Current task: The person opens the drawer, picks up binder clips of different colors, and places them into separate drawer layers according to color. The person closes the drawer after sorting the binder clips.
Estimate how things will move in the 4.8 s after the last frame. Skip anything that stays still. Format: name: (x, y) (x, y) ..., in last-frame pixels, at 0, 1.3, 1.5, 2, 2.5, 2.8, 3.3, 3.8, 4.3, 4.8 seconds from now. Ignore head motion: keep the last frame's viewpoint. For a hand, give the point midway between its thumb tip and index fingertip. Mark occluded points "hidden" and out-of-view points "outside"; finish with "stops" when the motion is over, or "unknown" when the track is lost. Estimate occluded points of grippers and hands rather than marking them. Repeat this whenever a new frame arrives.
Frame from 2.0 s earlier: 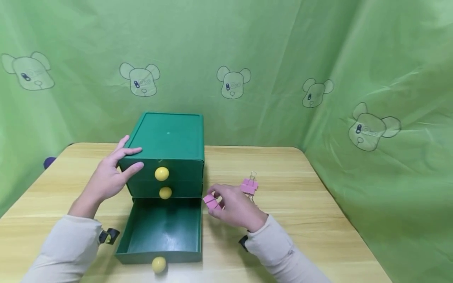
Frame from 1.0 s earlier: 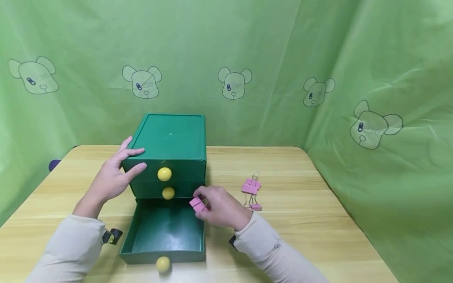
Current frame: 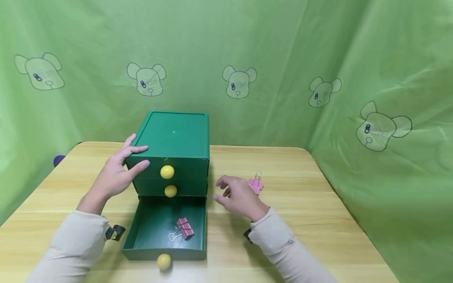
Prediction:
small pink binder clip: hidden hidden hidden (259, 200) (258, 198) (255, 197) (250, 196) (246, 199) (238, 201) (228, 202)
right hand: (226, 192) (264, 204) (266, 205) (267, 203) (266, 198) (264, 196) (257, 195) (254, 197) (246, 199) (237, 201)

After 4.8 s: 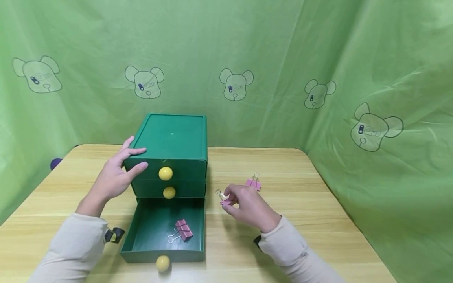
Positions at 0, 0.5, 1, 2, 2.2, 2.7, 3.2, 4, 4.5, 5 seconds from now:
small pink binder clip: (226, 202) (218, 205) (210, 207) (200, 209) (199, 208) (190, 218) stops
right hand: (235, 202) (228, 204) (219, 206) (209, 208) (207, 208) (212, 203) (229, 195) (251, 189) (256, 193) (260, 197)

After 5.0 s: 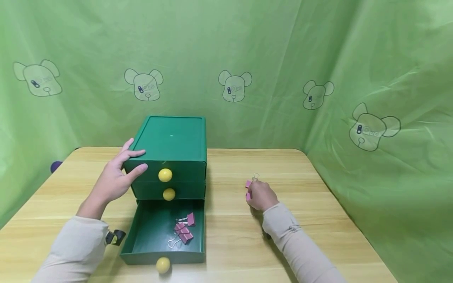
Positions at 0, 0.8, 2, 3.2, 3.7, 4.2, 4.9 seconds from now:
pink binder clip: (248, 197) (248, 198) (241, 195) (229, 196) (222, 198) (215, 200) (203, 204)
right hand: (259, 197) (260, 198) (252, 194) (238, 195) (231, 196) (225, 198) (212, 200)

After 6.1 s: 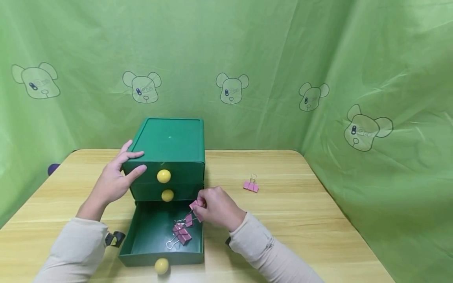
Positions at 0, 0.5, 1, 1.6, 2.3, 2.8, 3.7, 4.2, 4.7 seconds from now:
pink binder clip: (196, 205) (188, 205) stops
pink binder clip: (251, 187) (251, 187) (251, 187) hidden hidden hidden (244, 195) (239, 192) (235, 192)
right hand: (210, 207) (209, 201) (216, 200) (242, 180) (252, 192) (252, 200) (253, 194) (247, 190) (243, 191)

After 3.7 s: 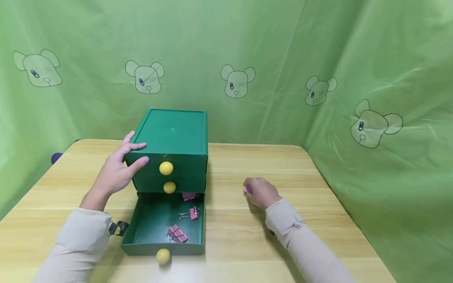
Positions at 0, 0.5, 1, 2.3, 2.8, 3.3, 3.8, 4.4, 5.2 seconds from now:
pink binder clip: (246, 189) (242, 186) (238, 187) (220, 192) (212, 195) (206, 196) (201, 198) (195, 201) (193, 229)
right hand: (256, 189) (250, 185) (246, 186) (229, 191) (221, 193) (215, 193) (211, 195) (203, 198) (202, 194)

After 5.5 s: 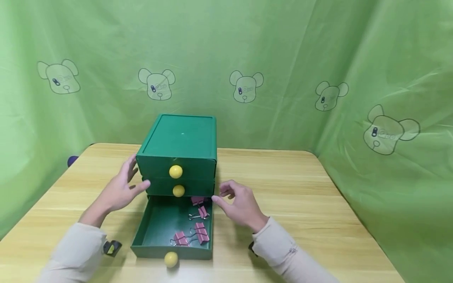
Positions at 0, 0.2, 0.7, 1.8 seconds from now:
green drawer with yellow knob: (176, 230) (176, 230) (176, 230) (181, 201)
left hand: (156, 167) (154, 197) (154, 217) (161, 200)
right hand: (226, 194) (229, 201) (223, 223) (226, 203)

